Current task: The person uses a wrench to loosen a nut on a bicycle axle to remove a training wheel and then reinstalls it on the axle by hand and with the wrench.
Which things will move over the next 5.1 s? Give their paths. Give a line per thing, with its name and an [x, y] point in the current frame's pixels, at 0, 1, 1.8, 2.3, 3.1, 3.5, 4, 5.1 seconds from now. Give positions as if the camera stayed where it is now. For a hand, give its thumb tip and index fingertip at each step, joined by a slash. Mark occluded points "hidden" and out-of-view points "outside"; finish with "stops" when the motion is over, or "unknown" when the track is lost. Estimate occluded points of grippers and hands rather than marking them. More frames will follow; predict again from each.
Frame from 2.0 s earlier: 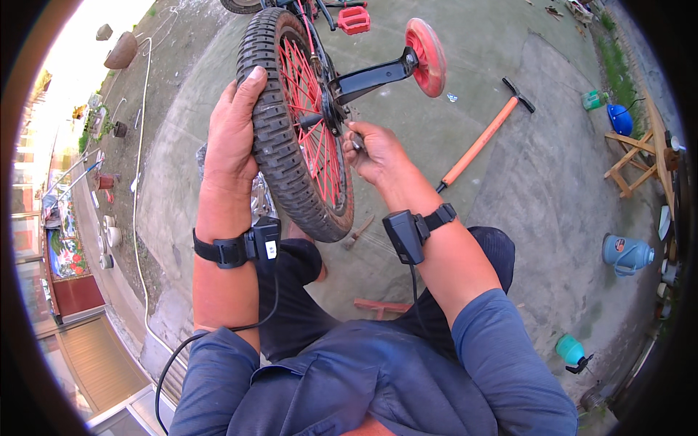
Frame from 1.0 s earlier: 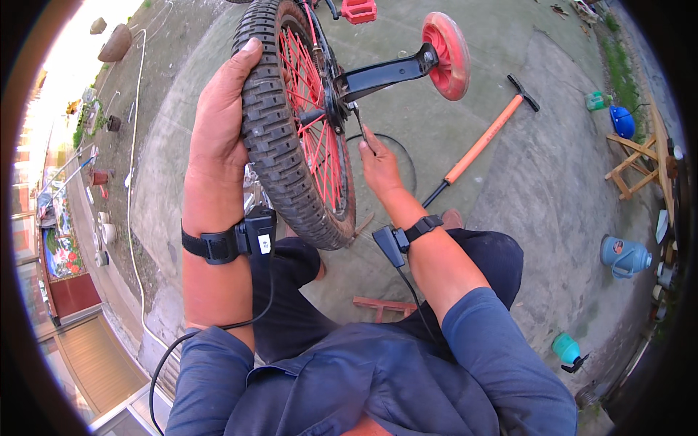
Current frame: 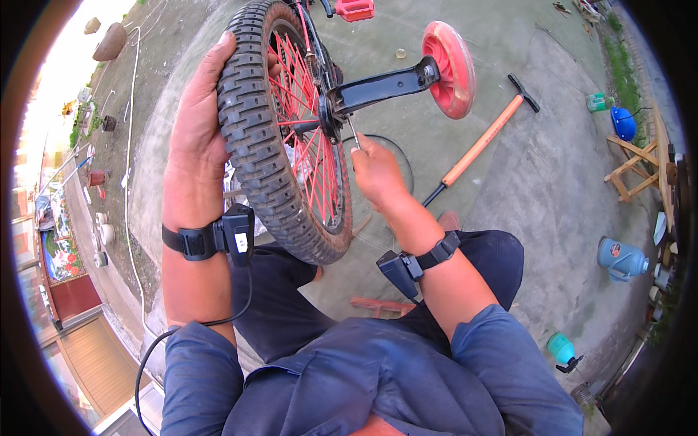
steel open-ended wrench: [357, 142] [395, 176] hidden hidden [357, 146] [361, 145] [381, 141] [368, 119]
bicycle wheel with red spokes: [290, 129] [341, 114] [344, 113] [326, 117] [289, 122] [285, 127] [289, 127] [300, 124]
left hand: [225, 38]/[264, 46] [343, 180]/[341, 178] [364, 178]/[373, 177] [349, 175]/[361, 180] [315, 183]/[315, 189] [325, 184]/[322, 192] [327, 184]/[325, 190] [327, 176]/[330, 181]
right hand: [355, 145]/[354, 131] [369, 140]/[366, 129] [361, 143]/[351, 139] [339, 157]/[337, 143] [351, 156]/[357, 137] [356, 150]/[354, 144] [383, 155]/[380, 149] [376, 131]/[370, 123]

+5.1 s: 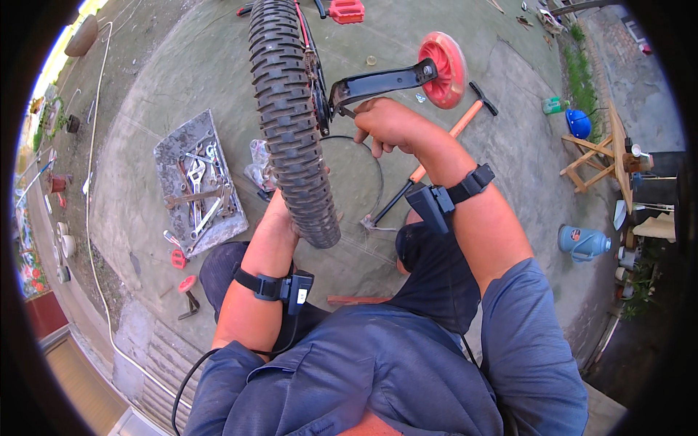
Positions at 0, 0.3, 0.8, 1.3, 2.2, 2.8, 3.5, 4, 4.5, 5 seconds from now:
steel open-ended wrench: [356, 117] [356, 117] [362, 120] [355, 132] [346, 148] [340, 142] [347, 129] [347, 70] [379, 113] [381, 130]
bicycle wheel with red spokes: [293, 118] [296, 117] [293, 117] [294, 117] [292, 118] [282, 118] [275, 120] [277, 121] [281, 119] [282, 119]
small silver axle nut: hidden hidden hidden hidden [334, 113] [324, 122] hidden hidden hidden [329, 116]
right hand: [365, 126]/[355, 121] [360, 116]/[357, 125] [356, 112]/[351, 116] [347, 114]/[341, 126] [346, 173]/[342, 162] [340, 154]/[347, 157] [350, 117]/[347, 125] [347, 45]/[345, 33] [376, 108]/[368, 101] [385, 120]/[374, 120]

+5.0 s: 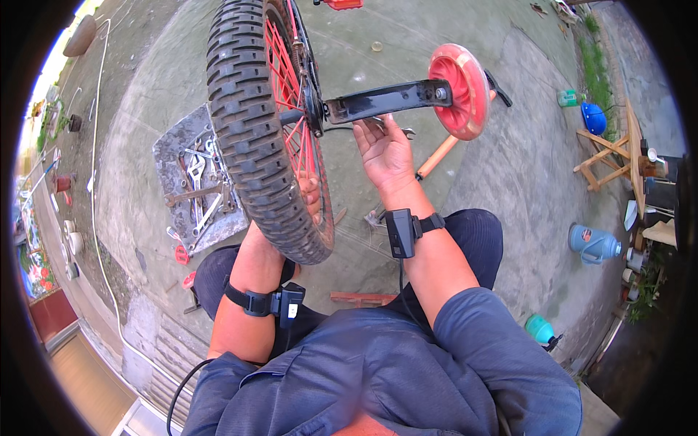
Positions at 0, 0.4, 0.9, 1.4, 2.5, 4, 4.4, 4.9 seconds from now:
steel open-ended wrench: [384, 125] [386, 129] [361, 131] [358, 118] [378, 175] [361, 118] [364, 122] [363, 124]
red training wheel with black bracket: [437, 93] [437, 93] [437, 93] [442, 133] [335, 124] stops
right hand: [389, 115]/[377, 114] [384, 103]/[378, 110] [333, 97]/[346, 113] [337, 102]/[337, 105] [354, 155]/[355, 160] [334, 100]/[336, 105] [337, 100]/[341, 108] [336, 102]/[341, 112]

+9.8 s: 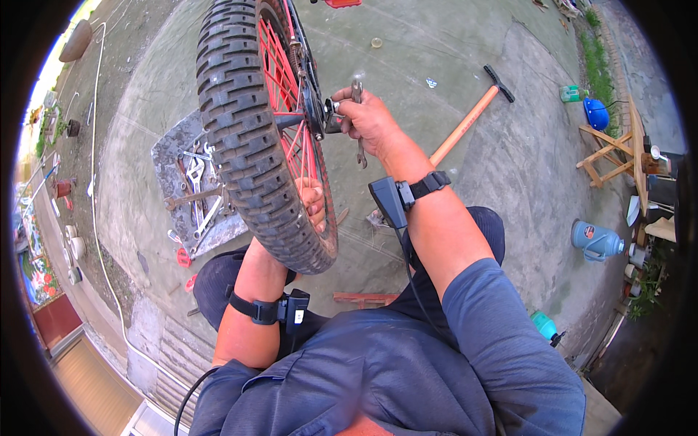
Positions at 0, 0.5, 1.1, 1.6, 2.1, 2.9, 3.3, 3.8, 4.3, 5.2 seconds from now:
steel open-ended wrench: [359, 122] [363, 129] [359, 127] [365, 132] [361, 130] [359, 131] [348, 118] [348, 114] [390, 100] [537, 175]
red training wheel with black bracket: [334, 126] [334, 126] [334, 126] [334, 126] [334, 126] [334, 126] [334, 124] [335, 131] [356, 121] [488, 163]
left hand: [316, 187]/[316, 190] [319, 188]/[318, 192] [319, 189]/[319, 191] [319, 188]/[318, 190] [320, 188]/[320, 192] [319, 188]/[319, 190] [318, 189]/[318, 191] [318, 190]/[318, 191] [320, 190]/[320, 190] [306, 180]/[302, 186]
right hand: [339, 104]/[336, 101] [339, 104]/[340, 108] [339, 100]/[339, 100] [341, 102]/[341, 108] [336, 101]/[335, 106] [337, 102]/[336, 111] [336, 127]/[333, 104] [333, 129]/[334, 107] [364, 111]/[361, 91] [525, 146]/[529, 137]

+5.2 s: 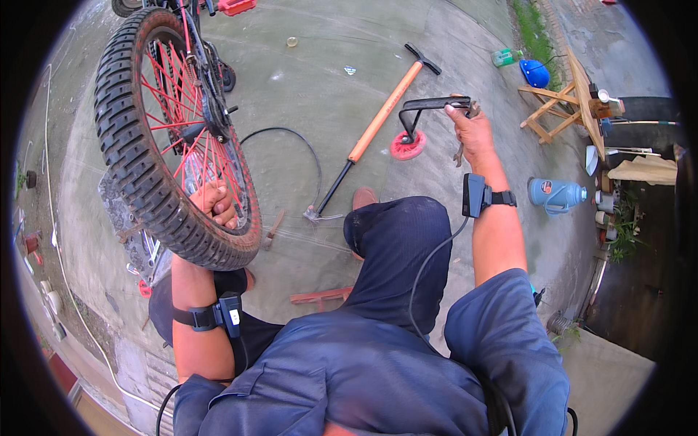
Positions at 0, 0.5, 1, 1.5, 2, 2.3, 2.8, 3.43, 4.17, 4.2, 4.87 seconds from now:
steel open-ended wrench: [466, 134] [511, 152] [470, 136] [389, 150] [393, 148] [386, 142] [381, 141] stops
red training wheel with black bracket: [408, 133] [460, 151] stops
left hand: [220, 185]/[218, 191] [216, 179]/[217, 185] [178, 180]/[195, 171] [153, 142]/[123, 135] [269, 266]/[254, 252] [283, 277]/[273, 266] [286, 267]/[278, 255] [285, 264]/[277, 250] stops
right hand: [446, 108]/[450, 98] [515, 122]/[515, 120] [487, 95]/[473, 80] [386, 104]/[374, 103] [388, 102]/[377, 94] [387, 99]/[375, 86] [374, 94]/[363, 88] [373, 97]/[364, 90] [373, 95]/[363, 88] [373, 96]/[363, 88] [365, 99]/[359, 92]

